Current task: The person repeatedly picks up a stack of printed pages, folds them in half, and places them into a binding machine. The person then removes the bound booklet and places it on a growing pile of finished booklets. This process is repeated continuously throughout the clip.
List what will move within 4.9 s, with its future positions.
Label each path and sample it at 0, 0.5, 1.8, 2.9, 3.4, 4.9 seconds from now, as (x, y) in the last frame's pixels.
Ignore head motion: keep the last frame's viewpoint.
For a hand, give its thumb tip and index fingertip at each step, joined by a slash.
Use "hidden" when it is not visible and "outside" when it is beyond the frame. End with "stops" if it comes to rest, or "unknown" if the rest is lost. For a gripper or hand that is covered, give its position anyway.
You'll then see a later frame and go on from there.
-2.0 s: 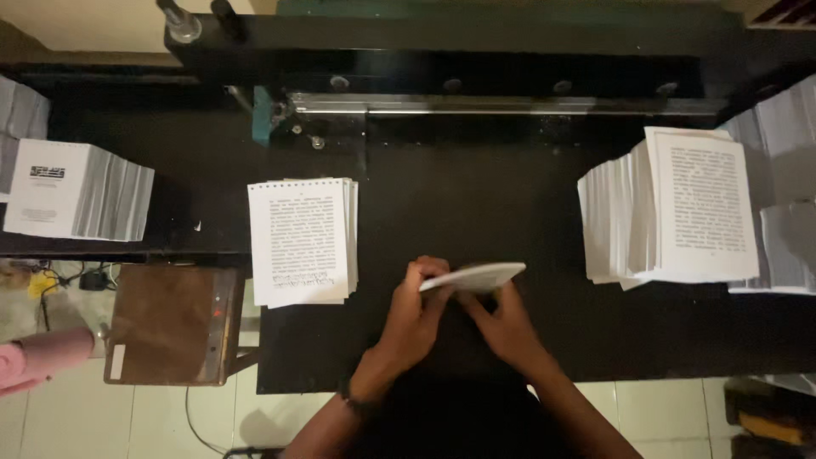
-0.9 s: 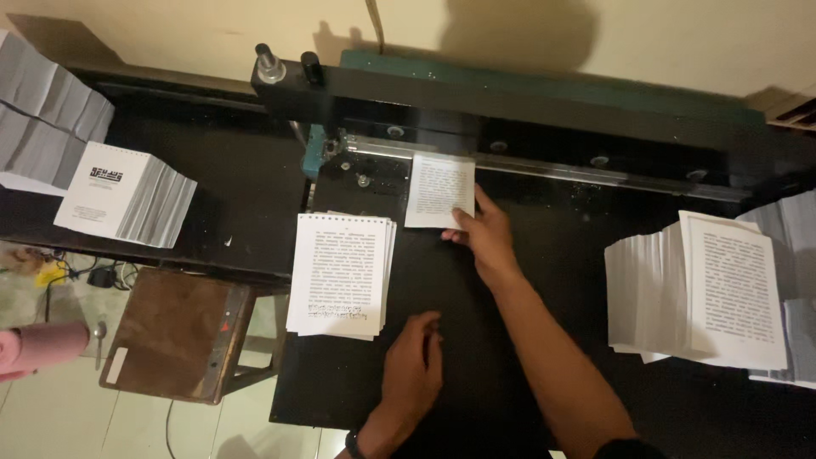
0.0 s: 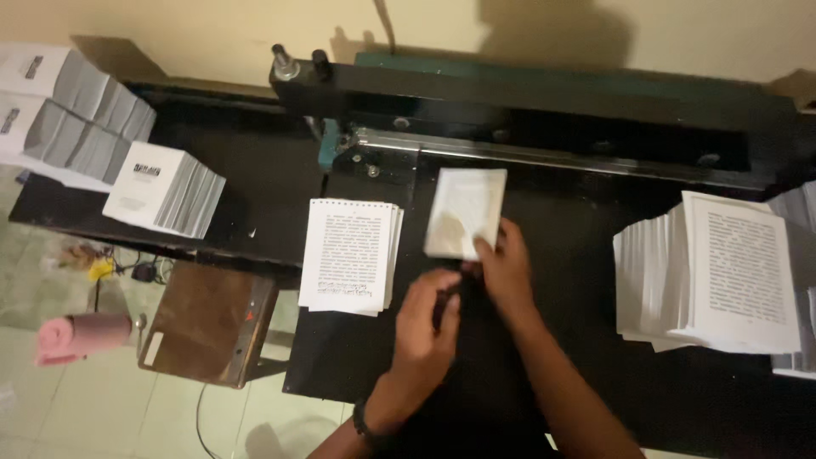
bundle of printed pages: (465, 213) (332, 252) (344, 252) stops
bundle of printed pages: (741, 272) (741, 272) (741, 258) (489, 294) (506, 311) (502, 354)
left hand: (453, 299)/(457, 281) (305, 257)/(300, 242) (473, 331)/(486, 318) (459, 306)/(471, 276) (490, 318)/(488, 298) (483, 345)/(480, 341)
right hand: (479, 239)/(490, 220) (505, 322)/(506, 286) (701, 281)/(732, 269) (529, 318)/(560, 278) (494, 327)/(522, 308) (516, 349)/(497, 351)

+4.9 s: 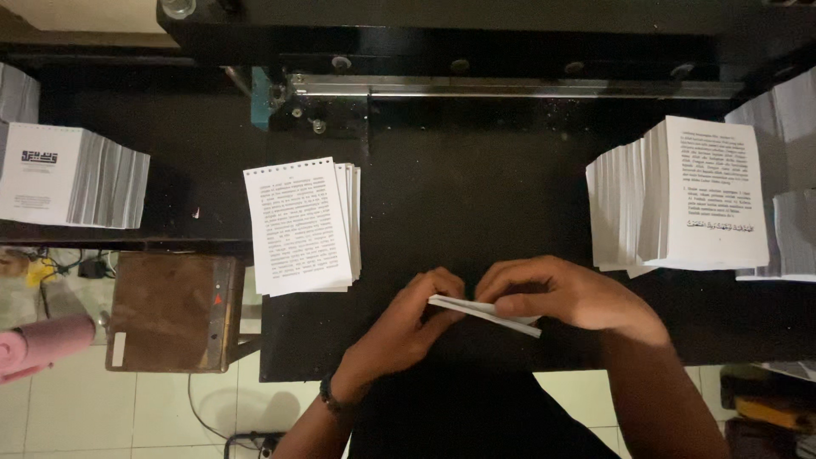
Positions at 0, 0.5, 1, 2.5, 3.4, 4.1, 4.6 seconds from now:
bundle of printed pages: (483, 316) (473, 320) (478, 334) (447, 239) (405, 127) (404, 129) (381, 219)
title sheet with black logo: hidden (490, 276) (724, 206) (710, 211) stops
left hand: (462, 309)/(458, 305) (443, 310)/(447, 305) (449, 334)/(457, 328) (430, 252)/(425, 231) (420, 262)/(417, 240) (424, 266)/(426, 249) (375, 261)/(371, 245)
right hand: (497, 309)/(477, 313) (525, 256)/(507, 247) (766, 126)/(742, 117) (479, 272)/(493, 230) (424, 148)/(432, 116) (424, 149)/(432, 118) (384, 307)/(379, 277)

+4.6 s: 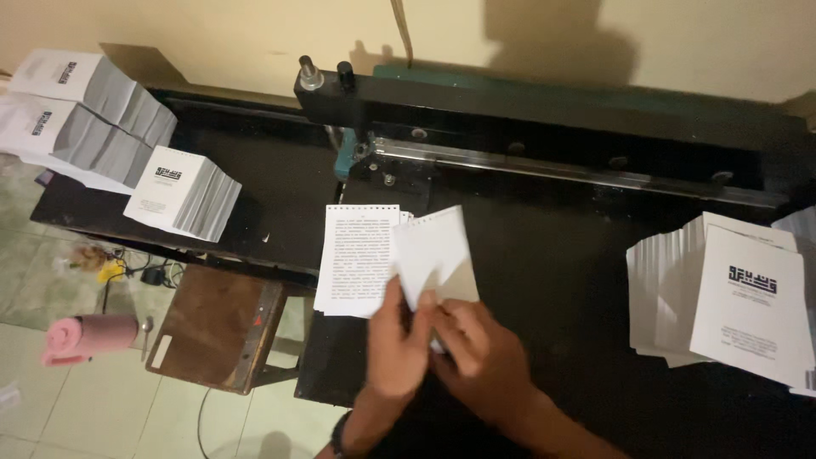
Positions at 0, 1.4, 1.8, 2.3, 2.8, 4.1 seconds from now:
bundle of printed pages: (436, 261) (364, 259) stops
title sheet with black logo: (750, 303) (748, 301) (754, 298) (529, 310) (521, 310) (486, 287)
bundle of printed pages: (750, 224) (750, 224) (768, 278) (530, 292) (524, 306) (486, 285)
left hand: (428, 294)/(425, 281) (474, 347)/(488, 335) (478, 345)/(490, 334) (499, 307)/(501, 287) (512, 309)/(502, 294) (463, 289)/(449, 266)
right hand: (429, 338)/(429, 310) (776, 324)/(813, 326) (781, 324)/outside (543, 333)/(552, 315) (513, 319)/(539, 311) (505, 315)/(526, 279)

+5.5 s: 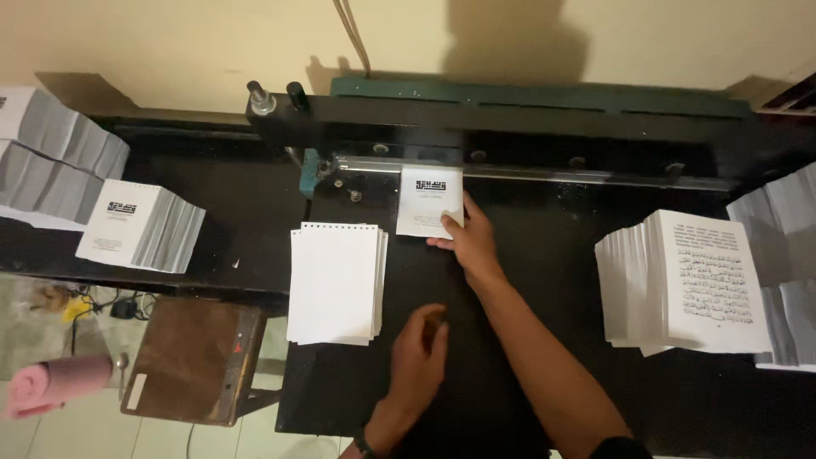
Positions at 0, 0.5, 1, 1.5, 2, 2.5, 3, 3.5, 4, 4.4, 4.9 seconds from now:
bundle of printed pages: (430, 201) (411, 272) (330, 285) stops
bundle of printed pages: (713, 280) (713, 280) (713, 280) (704, 282) (637, 288) (485, 321) (490, 321) (461, 306) (433, 216) (428, 200) (428, 203)
left hand: (443, 327)/(444, 308) (393, 301)/(398, 280) (320, 338)/(327, 329) (449, 352)/(461, 343) (477, 354)/(483, 327) (457, 325)/(455, 313) (466, 322)/(464, 318) (446, 311)/(441, 306) (436, 329)/(429, 301) (440, 333)/(435, 308) (439, 334)/(439, 312)
right hand: (444, 217)/(454, 188) (405, 379)/(415, 309) (760, 307)/(773, 287) (737, 303)/(762, 307) (683, 329)/(722, 324) (496, 334)/(516, 322) (476, 326)/(495, 322) (483, 342)/(506, 295) (448, 239)/(463, 209) (444, 218)/(454, 189) (443, 219)/(453, 192)

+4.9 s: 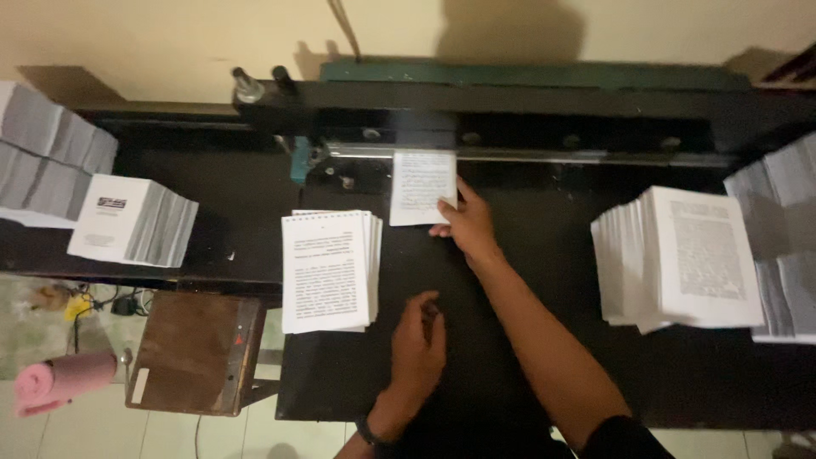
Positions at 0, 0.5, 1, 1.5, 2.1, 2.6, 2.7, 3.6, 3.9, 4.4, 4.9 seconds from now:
bundle of printed pages: (423, 187) (438, 273) (327, 271) stops
bundle of printed pages: (705, 256) (705, 256) (705, 256) (698, 256) (698, 251) (489, 299) (495, 309) (463, 297) (463, 256) (425, 184) (425, 187)
left hand: (437, 317)/(437, 295) (417, 294)/(413, 277) (298, 291)/(265, 267) (449, 337)/(462, 325) (462, 334)/(474, 321) (459, 308)/(457, 300) (466, 316)/(463, 306) (448, 303)/(442, 292) (432, 305)/(405, 275) (439, 324)/(440, 296) (439, 325)/(440, 300)
right hand: (439, 203)/(448, 174) (424, 355)/(426, 307) (550, 312)/(550, 280) (733, 274)/(755, 273) (735, 287)/(778, 289) (510, 321)/(527, 298) (499, 321)/(516, 303) (487, 332)/(492, 299) (483, 284)/(501, 248) (437, 200)/(456, 176) (437, 201)/(454, 177)

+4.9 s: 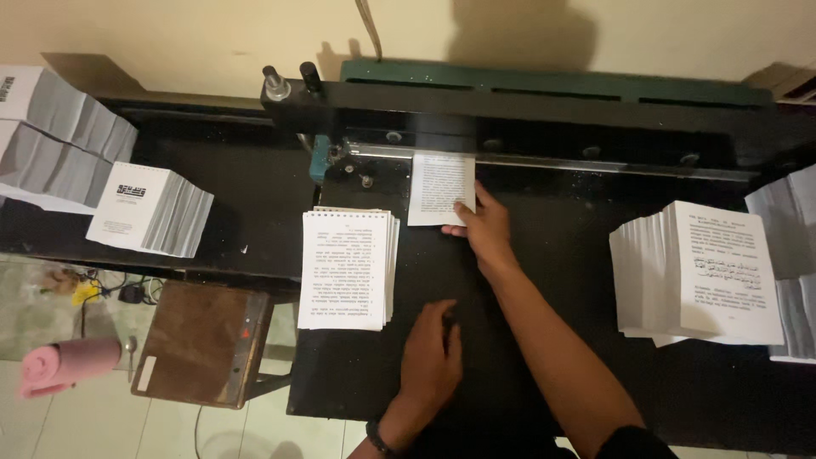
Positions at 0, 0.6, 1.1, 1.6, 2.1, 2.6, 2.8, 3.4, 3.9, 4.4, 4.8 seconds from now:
bundle of printed pages: (442, 189) (453, 278) (351, 272) stops
bundle of printed pages: (726, 272) (726, 272) (726, 272) (726, 272) (726, 272) (722, 272) (733, 270) (510, 305) (518, 331) (508, 314) (484, 293)
left hand: (454, 328)/(456, 303) (469, 312)/(448, 276) (315, 279)/(303, 249) (488, 356)/(504, 351) (480, 352)/(494, 343) (479, 352)/(495, 344) (481, 349)/(496, 344) (481, 308)/(489, 296) (492, 325)/(488, 323) (477, 318)/(476, 311) (457, 299)/(433, 268)
right hand: (455, 204)/(472, 181) (464, 333)/(463, 307) (527, 341)/(527, 302) (757, 300)/(783, 293) (750, 294)/(786, 296) (749, 293)/(782, 299) (752, 292)/(796, 293) (526, 322)/(535, 305) (506, 332)/(533, 328) (499, 331)/(504, 315) (505, 322)/(523, 284)

